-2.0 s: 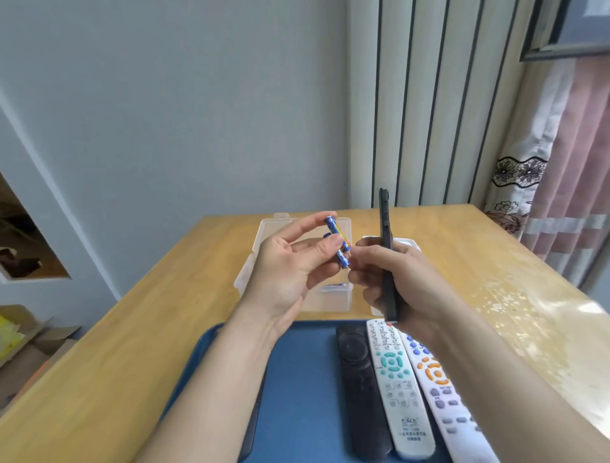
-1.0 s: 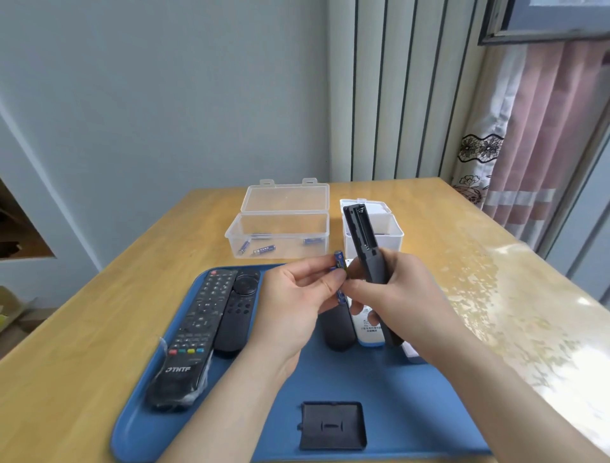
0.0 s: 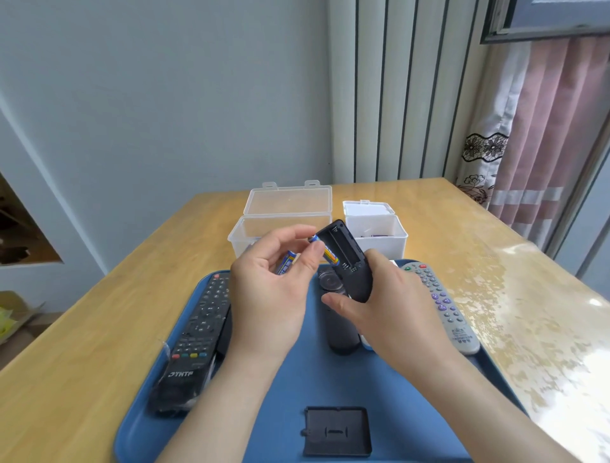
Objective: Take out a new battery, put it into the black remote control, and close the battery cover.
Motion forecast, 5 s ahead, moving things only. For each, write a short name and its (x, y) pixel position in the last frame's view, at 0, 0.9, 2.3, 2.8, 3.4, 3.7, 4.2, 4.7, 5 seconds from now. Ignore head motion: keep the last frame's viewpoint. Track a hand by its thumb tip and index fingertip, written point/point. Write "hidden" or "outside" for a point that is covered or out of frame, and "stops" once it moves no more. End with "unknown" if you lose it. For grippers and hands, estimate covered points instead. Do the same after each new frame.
slim flat black remote: (356, 274) (351, 280) (357, 301) (359, 306) (354, 313) (358, 313) (345, 324) (365, 322) (382, 315)
blue and yellow battery: (324, 250) (324, 243) (340, 244) (342, 255) (330, 252) (333, 251) (310, 268) (321, 280) (345, 272)
blue and yellow battery: (286, 263) (300, 261) (325, 260) (323, 274) (337, 272) (343, 268) (321, 264) (329, 273) (355, 267)
left hand: (320, 242)/(319, 231) (329, 255)/(332, 233) (328, 250)/(314, 242) (341, 293)/(337, 254) (346, 275)/(346, 256) (345, 281)/(349, 249) (338, 283)/(334, 242) (312, 251)/(321, 251) (357, 434)/(344, 388)
right hand: (322, 287)/(357, 280) (320, 292)/(341, 293) (334, 257)/(319, 268) (326, 274)/(320, 282) (349, 258)/(324, 286) (350, 259)/(328, 286) (329, 265)/(309, 310) (334, 280)/(331, 305) (355, 275)/(346, 294)

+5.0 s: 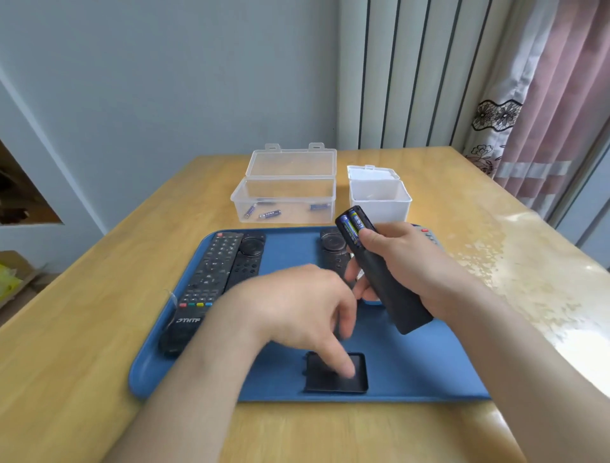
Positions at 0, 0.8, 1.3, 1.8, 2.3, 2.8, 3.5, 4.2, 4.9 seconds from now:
slim flat black remote: (383, 271) (384, 247) (369, 290) (367, 290) (351, 289) (354, 286) (354, 287) (369, 251) (393, 206)
small flat black battery cover: (335, 373) (337, 235) (313, 235) (319, 242) (304, 233) (309, 233) (310, 231) (292, 227) (354, 245)
blue and yellow battery: (349, 229) (379, 199) (335, 260) hidden hidden hidden hidden (319, 241) hidden
blue and yellow battery: (358, 224) (389, 199) (342, 252) (342, 258) hidden hidden hidden (322, 230) hidden
left hand: (354, 374)/(344, 335) (328, 216)/(340, 222) (325, 239)/(334, 228) (321, 247)/(328, 219) (310, 241)/(314, 216) (309, 215)/(310, 216) (312, 212)/(310, 213) (308, 224)/(303, 208) (371, 253)/(363, 230)
right hand: (359, 233)/(348, 250) (347, 219)/(351, 212) (355, 200)/(311, 267) (338, 214)/(316, 277) (309, 254)/(313, 268) (307, 254)/(309, 271) (308, 251)/(315, 270) (362, 252)/(333, 235) (383, 215)/(369, 226)

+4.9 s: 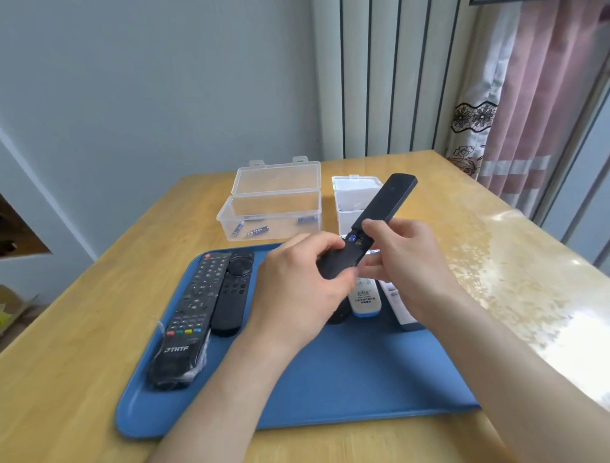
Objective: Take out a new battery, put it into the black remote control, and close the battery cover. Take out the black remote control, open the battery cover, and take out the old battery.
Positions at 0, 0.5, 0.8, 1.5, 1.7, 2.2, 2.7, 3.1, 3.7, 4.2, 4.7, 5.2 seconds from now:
slim flat black remote: (373, 220) (358, 221) (362, 226) (366, 226) (352, 229) (292, 278) (299, 282) (301, 282) (304, 297) stops
small flat black battery cover: (338, 260) (334, 250) (345, 254) (357, 255) hidden hidden hidden hidden hidden hidden hidden hidden
rounded black remote: (233, 292) (233, 292) (233, 292) (233, 292) (233, 292) (233, 292) (260, 271) (281, 254) (313, 229) (311, 237) (336, 226) (363, 233)
long curved black battery cover: hidden hidden hidden hidden hidden hidden hidden hidden (325, 260) (324, 273) (344, 251) (359, 252)
left hand: (357, 266)/(347, 244) (356, 253)/(344, 237) (362, 276)/(351, 231) (351, 274)/(355, 231) (359, 280)/(356, 218) (283, 273)/(284, 268) (271, 281)/(268, 262) (246, 283)/(255, 253) (308, 219)/(309, 216) (311, 232)/(322, 245) (356, 283)/(347, 212) (352, 275)/(361, 240)
right hand: (366, 227)/(354, 238) (366, 215)/(335, 239) (373, 211)/(349, 235) (366, 216)/(347, 228) (330, 231)/(338, 241) (311, 317)/(304, 275) (297, 315)/(288, 285) (302, 289)/(298, 270) (324, 225)/(296, 260) (317, 249)/(298, 267) (353, 224)/(320, 236) (372, 211)/(343, 224)

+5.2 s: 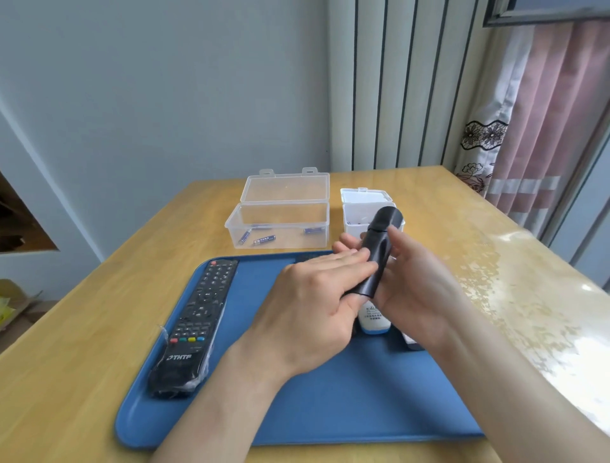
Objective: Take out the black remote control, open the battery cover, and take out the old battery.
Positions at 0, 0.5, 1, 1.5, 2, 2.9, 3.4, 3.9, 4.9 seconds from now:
rounded black remote: (376, 252) (378, 261) (388, 251) (410, 245) (373, 232) (337, 293) (353, 293) (352, 296) (345, 305)
long curved black battery cover: (368, 269) (363, 282) (366, 262) (338, 367) (331, 368) stops
purple battery: hidden hidden hidden (372, 264) (325, 236) (336, 238) (333, 241) (332, 244) (325, 253)
purple battery: hidden hidden hidden (377, 271) (327, 245) (325, 238) (324, 244) (322, 247) (315, 256)
left hand: (361, 292)/(371, 257) (376, 302)/(371, 254) (360, 289)/(354, 252) (340, 327)/(308, 351) (328, 248)/(329, 230) (324, 233)/(323, 209) (325, 254)/(325, 224) (328, 261)/(320, 226) (324, 268)/(313, 230)
right hand: (382, 228)/(353, 239) (375, 239)/(362, 237) (391, 233)/(384, 232) (409, 222)/(405, 215) (379, 226)/(383, 220) (329, 253)/(305, 277) (341, 241)/(321, 281) (342, 246)/(324, 283) (336, 254)/(321, 289)

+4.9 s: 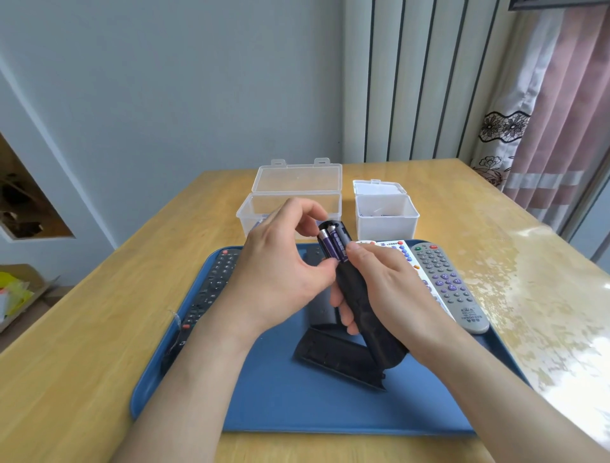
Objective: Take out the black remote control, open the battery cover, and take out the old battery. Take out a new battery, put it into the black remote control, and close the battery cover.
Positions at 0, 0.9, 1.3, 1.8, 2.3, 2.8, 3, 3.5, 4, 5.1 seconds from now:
rounded black remote: (360, 294) (359, 288) (357, 293) (356, 273) (352, 274) (351, 273) (355, 277) (377, 256) (412, 208) (350, 207)
purple battery: (337, 242) (344, 234) (335, 242) (336, 220) (330, 220) (329, 218) (318, 227) (347, 233) (374, 197) hidden
purple battery: (328, 245) (297, 218) hidden hidden hidden hidden hidden hidden hidden hidden
left hand: (336, 257)/(326, 219) (295, 218)/(298, 209) (328, 238)/(336, 212) (343, 228)/(348, 215) (339, 229)/(336, 229) (337, 228)/(333, 221) (316, 225)/(321, 205) (329, 228)/(334, 221) (373, 185)/(370, 184) (279, 232)/(278, 225)
right hand: (349, 243)/(333, 278) (349, 238)/(318, 262) (344, 242)/(326, 277) (352, 231)/(323, 252) (346, 233)/(318, 247) (348, 229)/(316, 232) (356, 234)/(330, 265) (337, 241)/(338, 237) (378, 194)/(380, 203) (331, 200)/(329, 205)

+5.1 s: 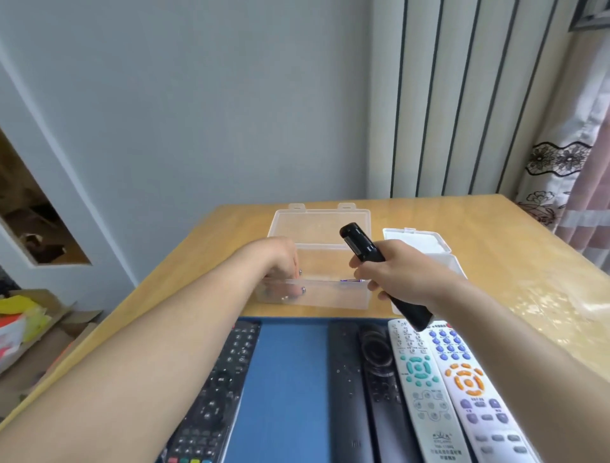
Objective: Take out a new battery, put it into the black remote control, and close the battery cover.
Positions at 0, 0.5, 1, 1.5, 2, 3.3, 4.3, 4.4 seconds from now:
rounded black remote: (385, 276) (346, 245) (365, 252) (420, 345) (444, 437) (431, 456) (436, 434) (433, 440)
purple and silver battery: hidden hidden (298, 262) (359, 320) (381, 416) (402, 386) (424, 380) (416, 384)
purple and silver battery: hidden hidden hidden (335, 314) (333, 419) (324, 403) (375, 418) (370, 413)
left hand: (298, 296)/(296, 286) (274, 272)/(278, 265) (304, 265)/(297, 270) (351, 298)/(370, 293) (365, 363)/(379, 353) (324, 351)/(340, 313) (387, 397)/(377, 332) (374, 401)/(363, 328)
right hand: (361, 267)/(358, 272) (350, 255)/(343, 252) (334, 252)/(337, 246) (358, 315)/(345, 301) (374, 389)/(366, 382) (390, 367)/(360, 375) (374, 384)/(376, 358) (371, 382)/(366, 366)

